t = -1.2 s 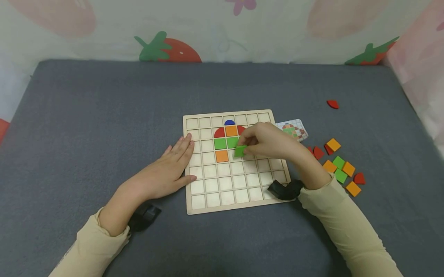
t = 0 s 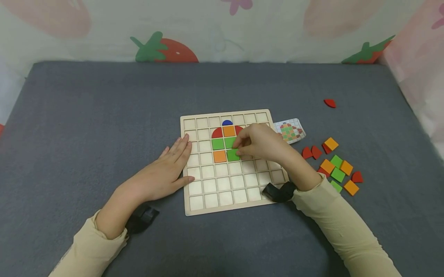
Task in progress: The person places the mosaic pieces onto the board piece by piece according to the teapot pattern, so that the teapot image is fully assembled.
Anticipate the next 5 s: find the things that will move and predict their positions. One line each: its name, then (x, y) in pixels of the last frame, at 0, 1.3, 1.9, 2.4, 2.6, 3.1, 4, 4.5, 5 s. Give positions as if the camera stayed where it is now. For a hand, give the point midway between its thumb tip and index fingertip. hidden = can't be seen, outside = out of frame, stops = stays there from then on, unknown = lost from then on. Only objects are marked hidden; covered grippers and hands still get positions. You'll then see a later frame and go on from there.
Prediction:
orange square tile: (331, 144) (331, 144) (331, 144) (331, 143) (330, 143) (330, 143) (326, 132) (302, 135) hidden
right hand: (232, 152) (297, 135) (318, 133) (321, 138) (319, 139) (319, 142) (314, 132) (292, 133) unknown

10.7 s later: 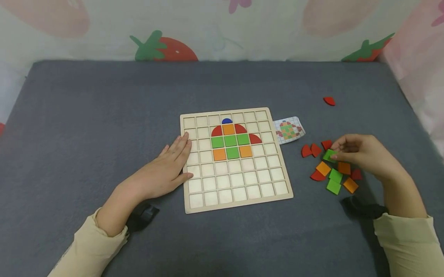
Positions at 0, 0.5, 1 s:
green square tile: (330, 155) (305, 152) (260, 159)
right hand: (320, 153) (299, 149) (257, 157)

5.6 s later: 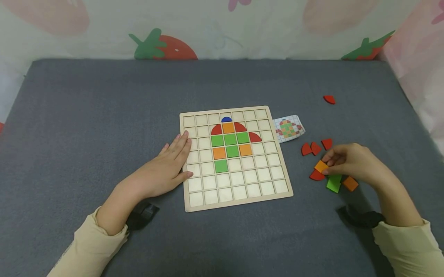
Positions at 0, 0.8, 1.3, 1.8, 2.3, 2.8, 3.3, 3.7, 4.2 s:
orange square tile: (321, 167) (320, 167) (320, 167) (320, 168) (310, 160) (266, 155) (238, 160) (236, 163) (235, 165)
right hand: (313, 167) (311, 167) (311, 167) (311, 168) (302, 160) (262, 154) (236, 157) stops

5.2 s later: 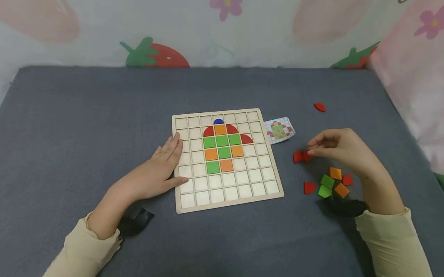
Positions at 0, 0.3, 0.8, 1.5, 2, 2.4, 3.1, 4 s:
green square tile: (327, 182) (327, 182) (327, 180) (326, 181) (325, 182) (325, 183) (312, 169) (272, 161)

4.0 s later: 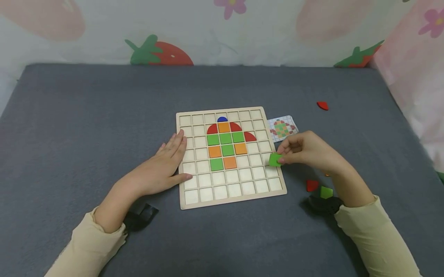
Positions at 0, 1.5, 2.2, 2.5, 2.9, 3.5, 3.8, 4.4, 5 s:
green square tile: (275, 159) (243, 161) stops
orange square tile: (333, 171) (333, 171) (333, 171) (333, 171) (333, 171) (333, 171) (333, 171) (327, 165) (326, 165)
right hand: (272, 157) (242, 157) (253, 154) (269, 153) (290, 160) (320, 182) (323, 189) (316, 173) (315, 163)

